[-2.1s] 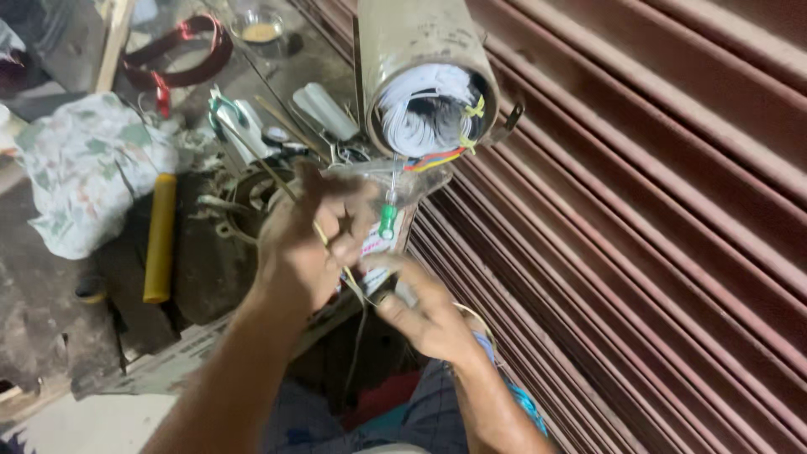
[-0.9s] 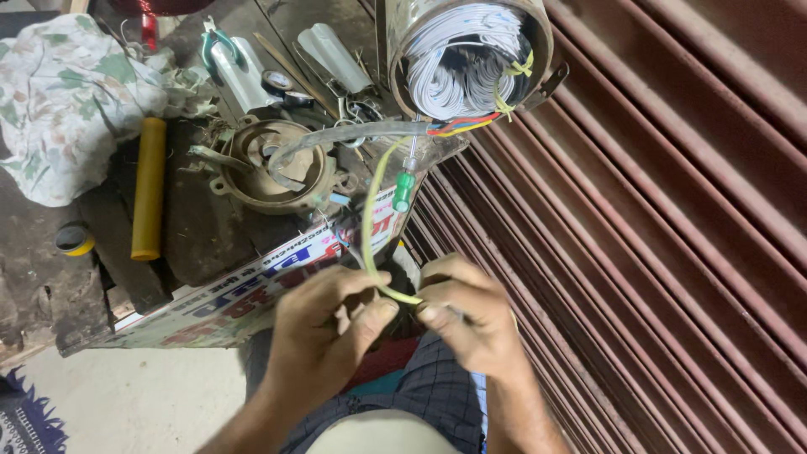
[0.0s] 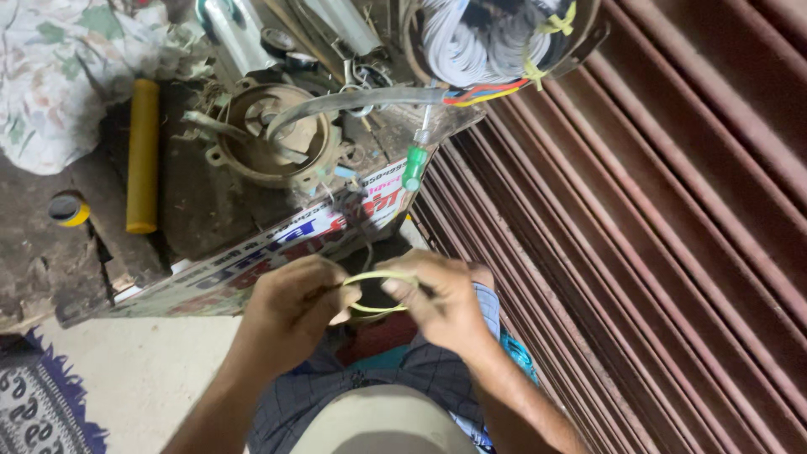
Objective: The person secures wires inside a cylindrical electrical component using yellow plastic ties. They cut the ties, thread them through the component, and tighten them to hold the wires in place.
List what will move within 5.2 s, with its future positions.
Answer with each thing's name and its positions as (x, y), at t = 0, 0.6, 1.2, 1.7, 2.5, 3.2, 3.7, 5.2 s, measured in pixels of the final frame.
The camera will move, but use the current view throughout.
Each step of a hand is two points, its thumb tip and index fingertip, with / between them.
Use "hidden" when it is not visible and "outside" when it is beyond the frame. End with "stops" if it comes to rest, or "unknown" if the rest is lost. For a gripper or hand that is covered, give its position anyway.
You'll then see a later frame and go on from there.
yellow plastic tie strip: (376, 275) (375, 265) (388, 272) (389, 282) (381, 270) (416, 245) (478, 70) (467, 62)
green-handled hooked screwdriver: (416, 160) (416, 160) (416, 160) (416, 160) (416, 160) (416, 160) (417, 144) (413, 137)
left hand: (344, 294)/(345, 286) (348, 272)/(339, 242) (358, 282)/(365, 261) (375, 290)/(379, 267) (342, 246)/(349, 238) (387, 211)/(394, 213) (409, 162)/(408, 144) (410, 154)/(416, 132)
right hand: (383, 283)/(376, 266) (389, 285)/(386, 277) (392, 293)/(396, 254) (395, 286)/(391, 275) (398, 291)/(407, 277) (429, 260)/(437, 261) (485, 102)/(496, 116) (464, 82)/(475, 94)

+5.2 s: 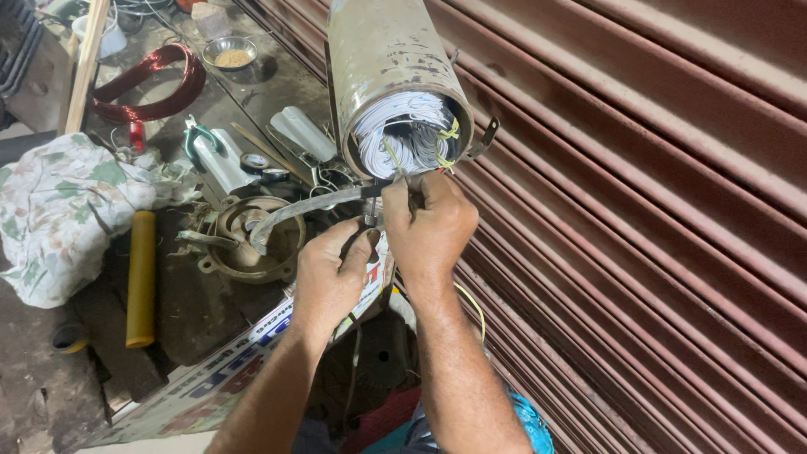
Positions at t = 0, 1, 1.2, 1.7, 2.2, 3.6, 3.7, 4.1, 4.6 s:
yellow plastic tie strip: (398, 164) (479, 305) (477, 309) (441, 242) (404, 174) (401, 162) (404, 161) (416, 186) (380, 208)
green-handled hooked screwdriver: (371, 222) (372, 220) (371, 221) (374, 231) (376, 250) (444, 275) (455, 329) (391, 392) (335, 275)
left hand: (371, 236)/(373, 218) (373, 237)/(370, 217) (372, 239)/(375, 219) (377, 249)/(371, 227) (362, 247)/(380, 234) (476, 259)/(441, 282) (477, 309)/(443, 321) (430, 396)/(395, 393) (362, 254)/(366, 253)
right hand: (400, 178)/(410, 185) (395, 157)/(405, 167) (391, 157)/(403, 164) (385, 148)/(397, 151) (408, 186)/(407, 168) (411, 179)/(410, 157) (412, 179)/(410, 157) (431, 214)/(427, 202) (440, 197)/(449, 171)

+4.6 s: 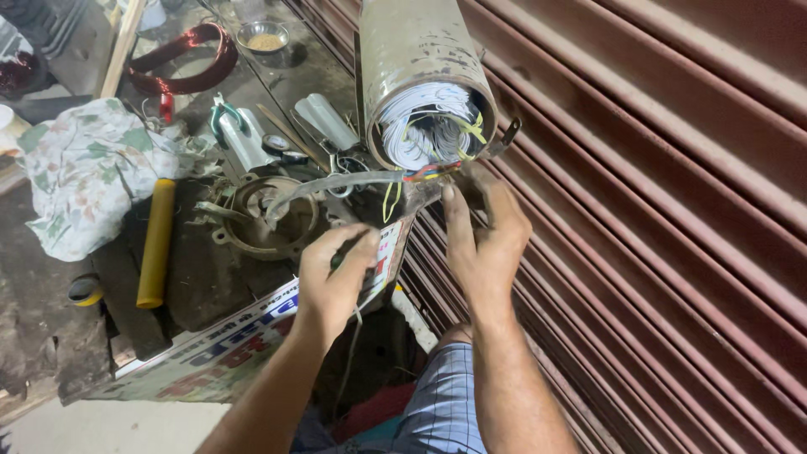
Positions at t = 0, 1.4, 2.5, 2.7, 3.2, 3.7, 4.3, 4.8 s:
yellow plastic tie strip: (393, 195) (394, 197) (406, 207) (402, 208) (396, 190) (413, 171) (415, 172) (428, 170)
green-handled hooked screwdriver: (343, 256) hidden hidden hidden (190, 284) stops
left hand: (371, 240)/(375, 240) (383, 223)/(391, 210) (242, 282)/(227, 278) (262, 250)/(260, 240) (363, 246)/(383, 230) (340, 190)/(333, 199) (352, 194)/(326, 190) (354, 183)/(350, 167)
right hand: (453, 191)/(466, 166) (420, 217)/(391, 183) (390, 249)/(385, 253) (383, 249)/(385, 254) (408, 255)/(416, 256) (439, 212)/(458, 210) (415, 195)/(422, 194) (423, 182)/(441, 185)

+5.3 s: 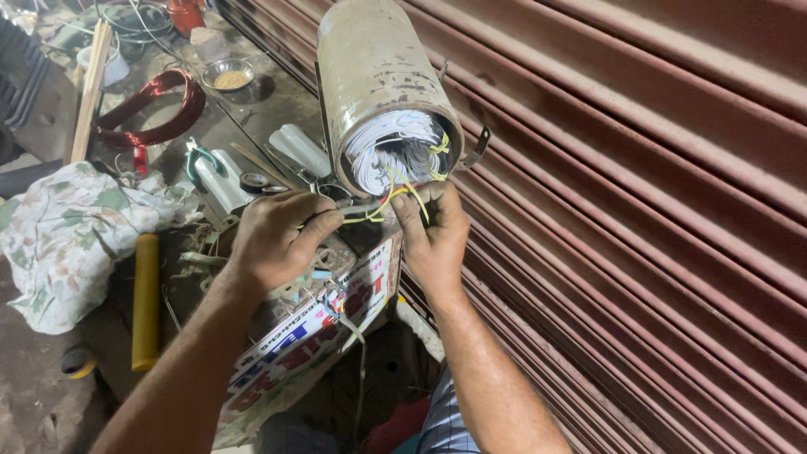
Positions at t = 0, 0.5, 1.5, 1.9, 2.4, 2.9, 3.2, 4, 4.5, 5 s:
yellow plastic tie strip: (396, 193) (371, 210) (373, 207) (379, 230) (380, 205) (389, 201) (418, 213) (377, 232) stops
left hand: (337, 216)/(332, 213) (341, 223)/(322, 203) (335, 249)/(353, 252) (327, 247)/(334, 238) (338, 228)/(354, 226) (340, 237)/(352, 236) (388, 211)/(387, 226) (416, 163)/(465, 89) (395, 125)/(437, 93) (387, 140)/(377, 95)
right hand: (398, 197)/(412, 207) (374, 246)/(368, 238) (398, 252)/(385, 245) (408, 257)/(390, 253) (433, 228)/(414, 230) (413, 215)/(413, 216) (403, 215)/(405, 202) (406, 160)/(462, 135) (423, 155)/(452, 106) (431, 123)/(413, 80)

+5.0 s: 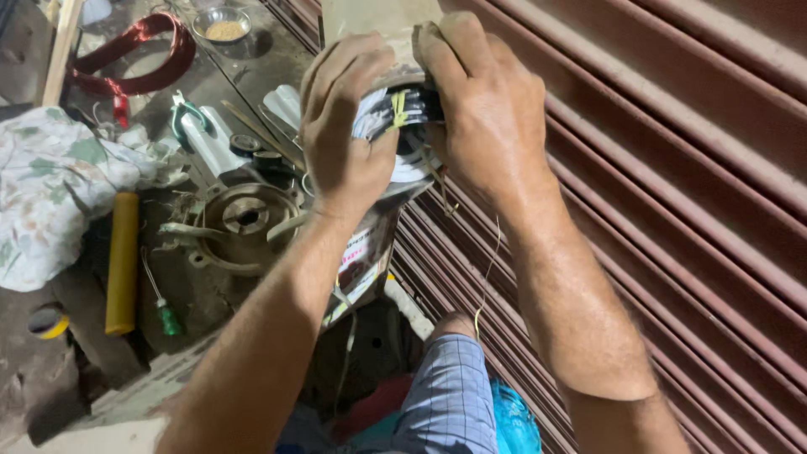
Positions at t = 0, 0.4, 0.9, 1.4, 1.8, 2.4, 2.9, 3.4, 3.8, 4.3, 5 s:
yellow plastic tie strip: (441, 189) (441, 189) (438, 179) (425, 186) (419, 187) (425, 195) (425, 187) (427, 180) (427, 174) (436, 223) (408, 227)
cylindrical motor stator with windings and cable: (385, 69) (400, 75) (394, 80) stops
left hand: (392, 112)/(386, 59) (374, 162)/(341, 109) (424, 220)/(422, 198) (408, 220)/(419, 211) (409, 215)/(413, 210) (409, 244)/(418, 229) (387, 226)/(404, 229) (371, 205)/(380, 224) (378, 224)/(384, 242) (420, 195)/(419, 203) (429, 159)/(418, 165)
right hand: (442, 98)/(428, 45) (457, 155)/(487, 101) (452, 201)/(448, 180) (455, 202)/(446, 183) (421, 223)/(409, 215) (435, 224)/(434, 224) (434, 200)/(464, 208) (428, 191)/(487, 196) (427, 184)/(486, 192) (421, 217)/(426, 238) (415, 236)/(405, 273)

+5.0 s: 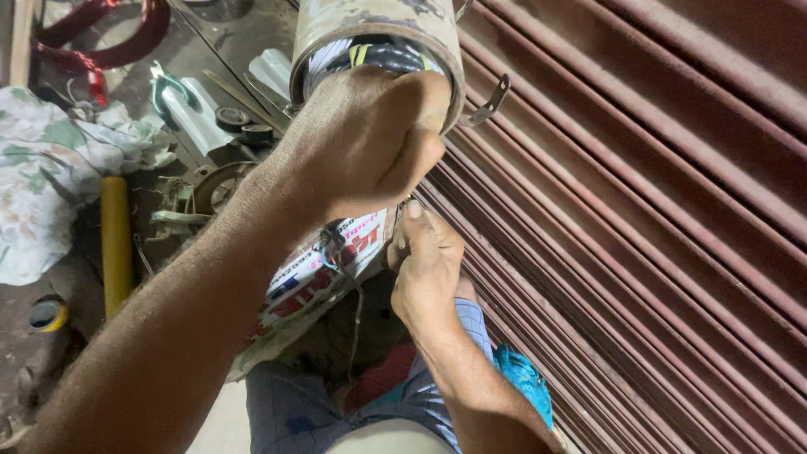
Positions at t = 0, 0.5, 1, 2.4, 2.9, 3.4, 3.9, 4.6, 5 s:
yellow plastic tie strip: (406, 202) (412, 192) (409, 193) (414, 257) (423, 251) (415, 249) (407, 252) (399, 254) (396, 267)
left hand: (426, 123)/(413, 130) (400, 160)/(415, 163) (368, 225)/(393, 211) (404, 215)/(399, 220) (412, 209)/(404, 213) (406, 197)/(395, 204) (401, 208)/(388, 208) (397, 200)/(378, 208) (392, 226)/(382, 223)
right hand: (415, 209)/(407, 249) (416, 232)/(403, 240) (407, 282)/(414, 271) (414, 164)/(375, 146) (430, 160)/(374, 147) (422, 155)/(362, 142) (415, 157)/(398, 129) (410, 142)/(350, 112) (435, 147)/(403, 123)

